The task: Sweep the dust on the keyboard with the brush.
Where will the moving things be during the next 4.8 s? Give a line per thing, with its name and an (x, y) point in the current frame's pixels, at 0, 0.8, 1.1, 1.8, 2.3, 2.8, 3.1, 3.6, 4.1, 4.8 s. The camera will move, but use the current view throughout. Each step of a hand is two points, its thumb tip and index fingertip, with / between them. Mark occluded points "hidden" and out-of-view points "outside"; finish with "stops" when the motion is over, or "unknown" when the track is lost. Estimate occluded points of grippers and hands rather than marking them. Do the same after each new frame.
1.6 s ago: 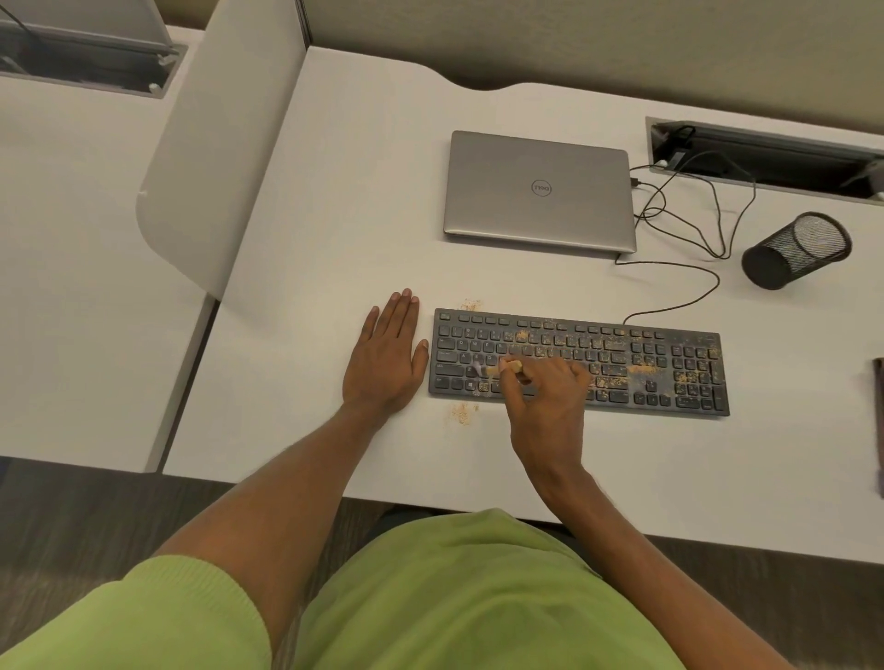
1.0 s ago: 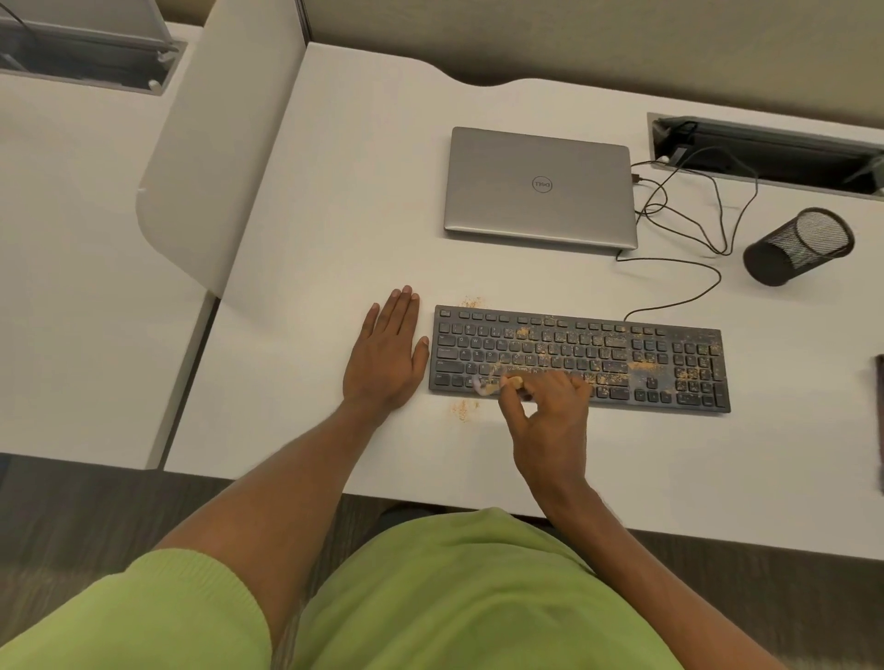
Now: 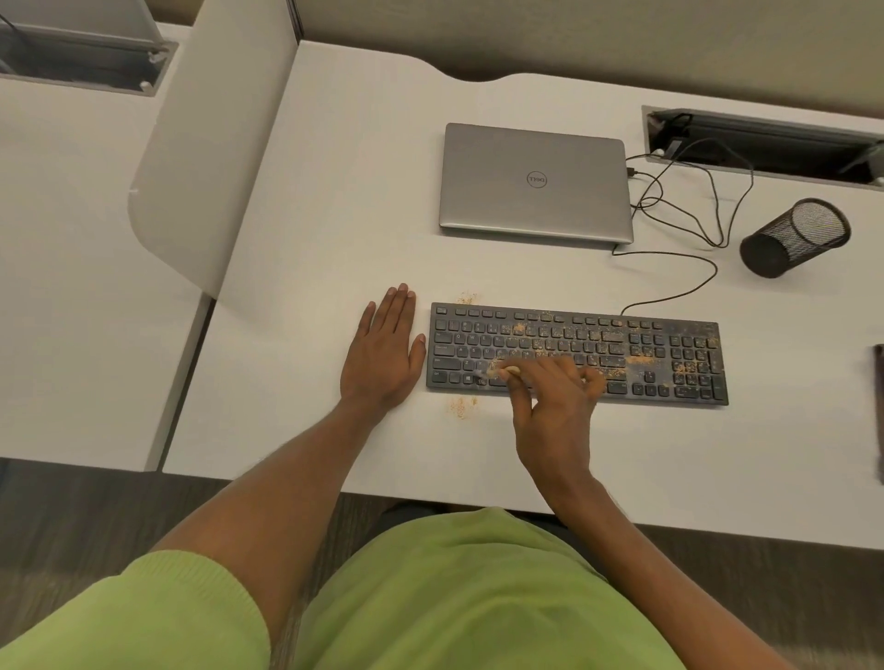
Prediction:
small wooden-handled brush: (506, 372) (487, 394) (500, 391) (535, 378) (516, 376) (511, 389) (518, 374) (520, 348) (534, 348) (533, 339)
right hand: (508, 374)/(500, 368) (493, 397)/(484, 389) (511, 398)/(503, 386) (539, 378)/(534, 374) (524, 370)/(521, 378) (520, 386)/(517, 392) (523, 379)/(523, 374) (524, 353)/(514, 346) (537, 353)/(526, 348) (538, 337)/(536, 331)

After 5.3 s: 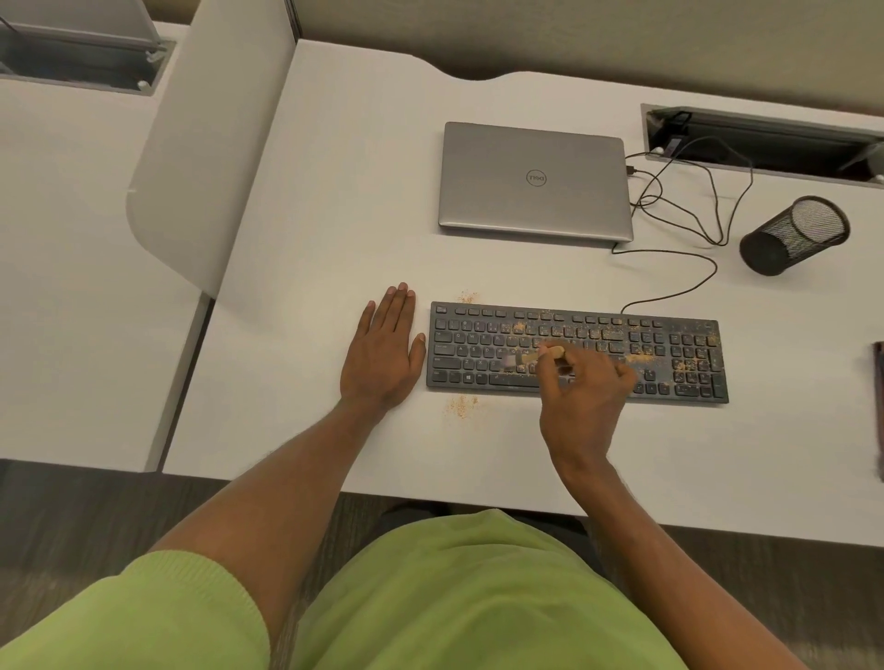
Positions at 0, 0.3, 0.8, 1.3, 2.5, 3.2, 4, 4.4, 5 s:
small wooden-handled brush: (539, 355) (524, 356) (525, 337) (542, 349) (532, 364) (550, 365) (534, 372) (523, 377) (533, 386)
right hand: (550, 350)/(543, 354) (538, 348)/(532, 355) (533, 335)/(531, 333) (547, 344)/(541, 350) (535, 372)/(528, 362) (552, 371)/(542, 362) (552, 365)/(546, 369) (539, 371)/(535, 374) (544, 390)/(543, 382)

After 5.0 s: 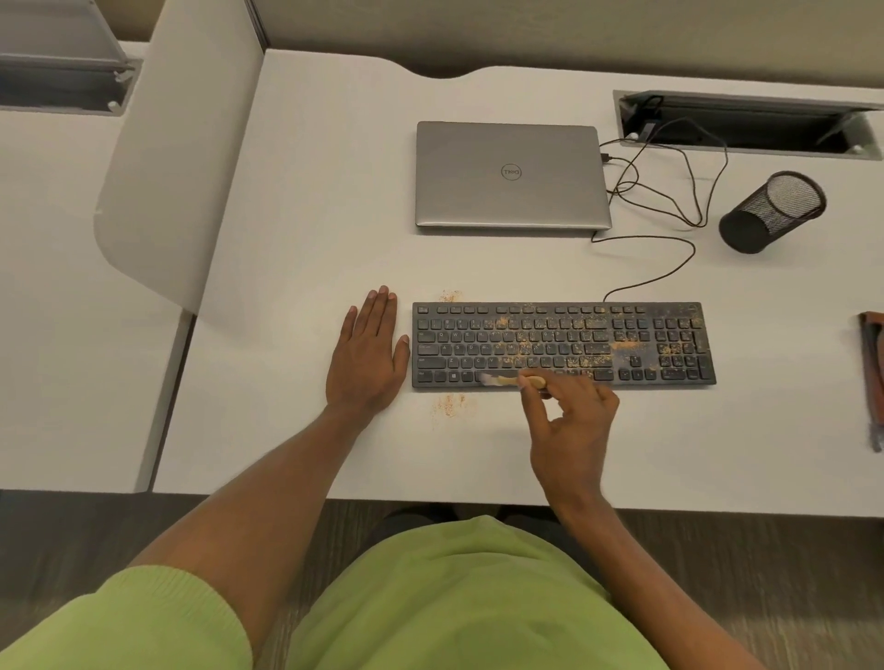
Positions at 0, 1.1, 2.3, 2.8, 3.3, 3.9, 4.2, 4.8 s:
small wooden-handled brush: (515, 380) (559, 347) (524, 294) (512, 291) (504, 307) (510, 317) (518, 298) (515, 314)
right hand: (526, 383)/(525, 375) (572, 343)/(567, 342) (535, 286)/(521, 296) (524, 285)/(518, 285) (512, 303)/(509, 304) (518, 318)/(508, 311) (526, 298)/(523, 291) (524, 307)/(518, 313)

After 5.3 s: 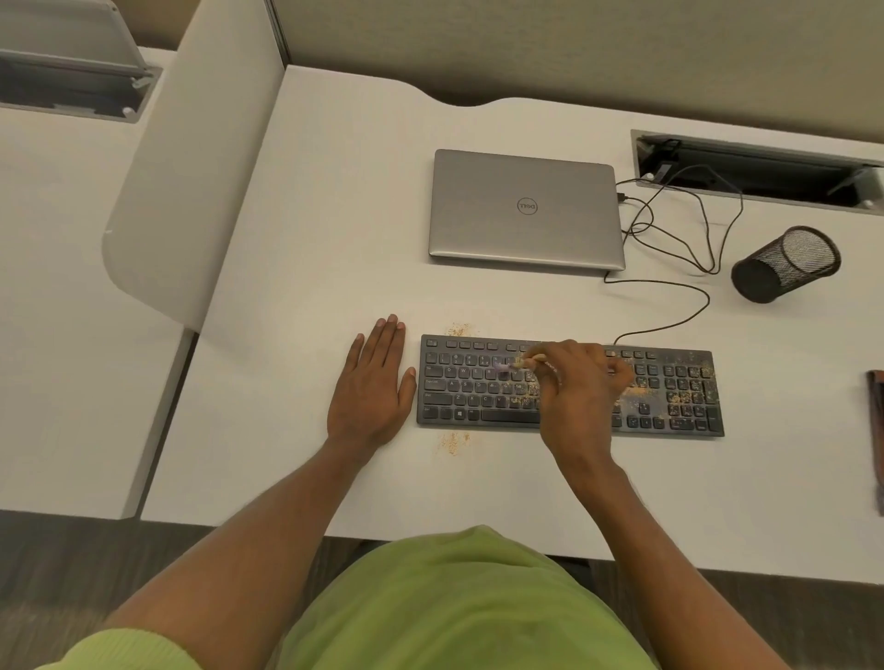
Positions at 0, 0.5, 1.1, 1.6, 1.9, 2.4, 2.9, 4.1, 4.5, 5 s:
small wooden-handled brush: (528, 361) (551, 358) (554, 354) (562, 346) (550, 348) (559, 331) (568, 330) (552, 342) (548, 343) (545, 349)
right hand: (535, 363)/(524, 358) (557, 361)/(549, 357) (565, 347)/(555, 352) (577, 338)/(565, 342) (568, 336)/(557, 346) (577, 315)/(564, 328) (593, 316)/(579, 332) (566, 336)/(556, 337) (564, 340)/(555, 340) (556, 347)/(552, 346)

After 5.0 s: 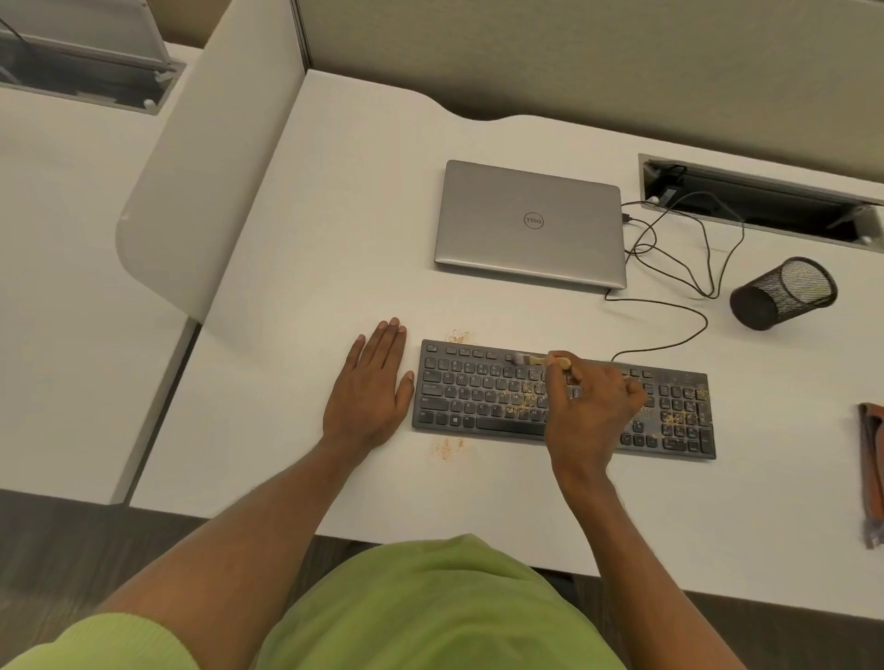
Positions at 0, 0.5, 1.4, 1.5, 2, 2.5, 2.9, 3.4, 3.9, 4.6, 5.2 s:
small wooden-handled brush: (544, 361) (553, 367) (559, 375) (562, 372) (559, 364) (519, 367) (549, 365) (553, 372) (539, 376) (525, 389) (551, 391)
right hand: (555, 360)/(550, 359) (564, 363)/(557, 365) (573, 369)/(563, 374) (577, 364)/(566, 369) (572, 361)/(564, 362) (524, 369)/(516, 362) (549, 368)/(541, 362) (560, 372)/(558, 367) (552, 378)/(551, 374) (531, 389)/(521, 387) (560, 385)/(553, 383)

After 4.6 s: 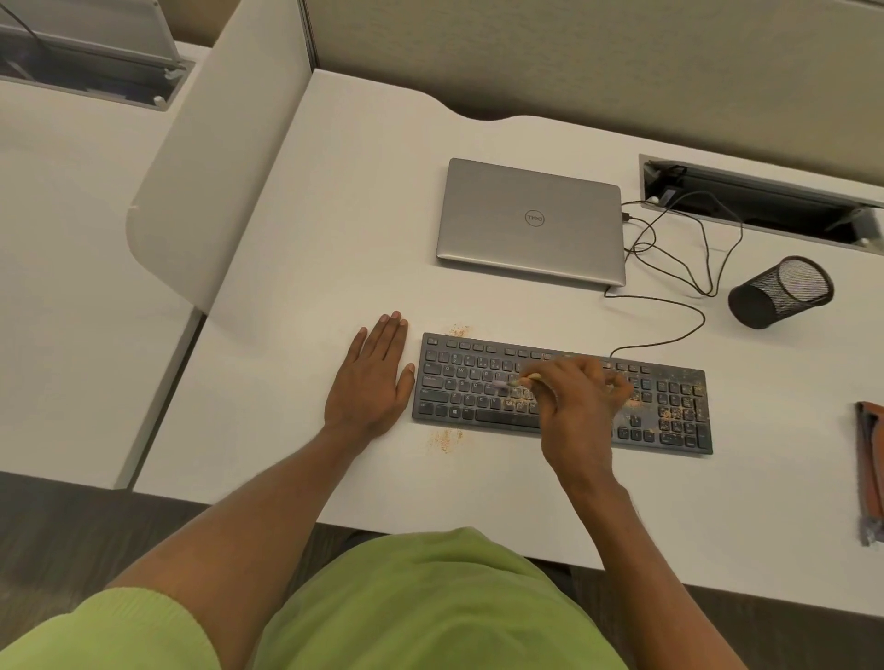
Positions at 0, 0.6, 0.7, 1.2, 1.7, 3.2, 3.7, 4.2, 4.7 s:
small wooden-handled brush: (524, 380) (549, 382) (542, 376) (532, 385) (530, 379) (534, 387) (538, 396) (529, 392) (541, 387)
right hand: (529, 381)/(520, 378) (558, 377)/(552, 374) (552, 375)/(551, 372) (547, 383)/(541, 384) (539, 378)/(537, 376) (546, 380)/(540, 387) (550, 390)/(545, 398) (537, 393)/(532, 390) (544, 387)/(535, 382)

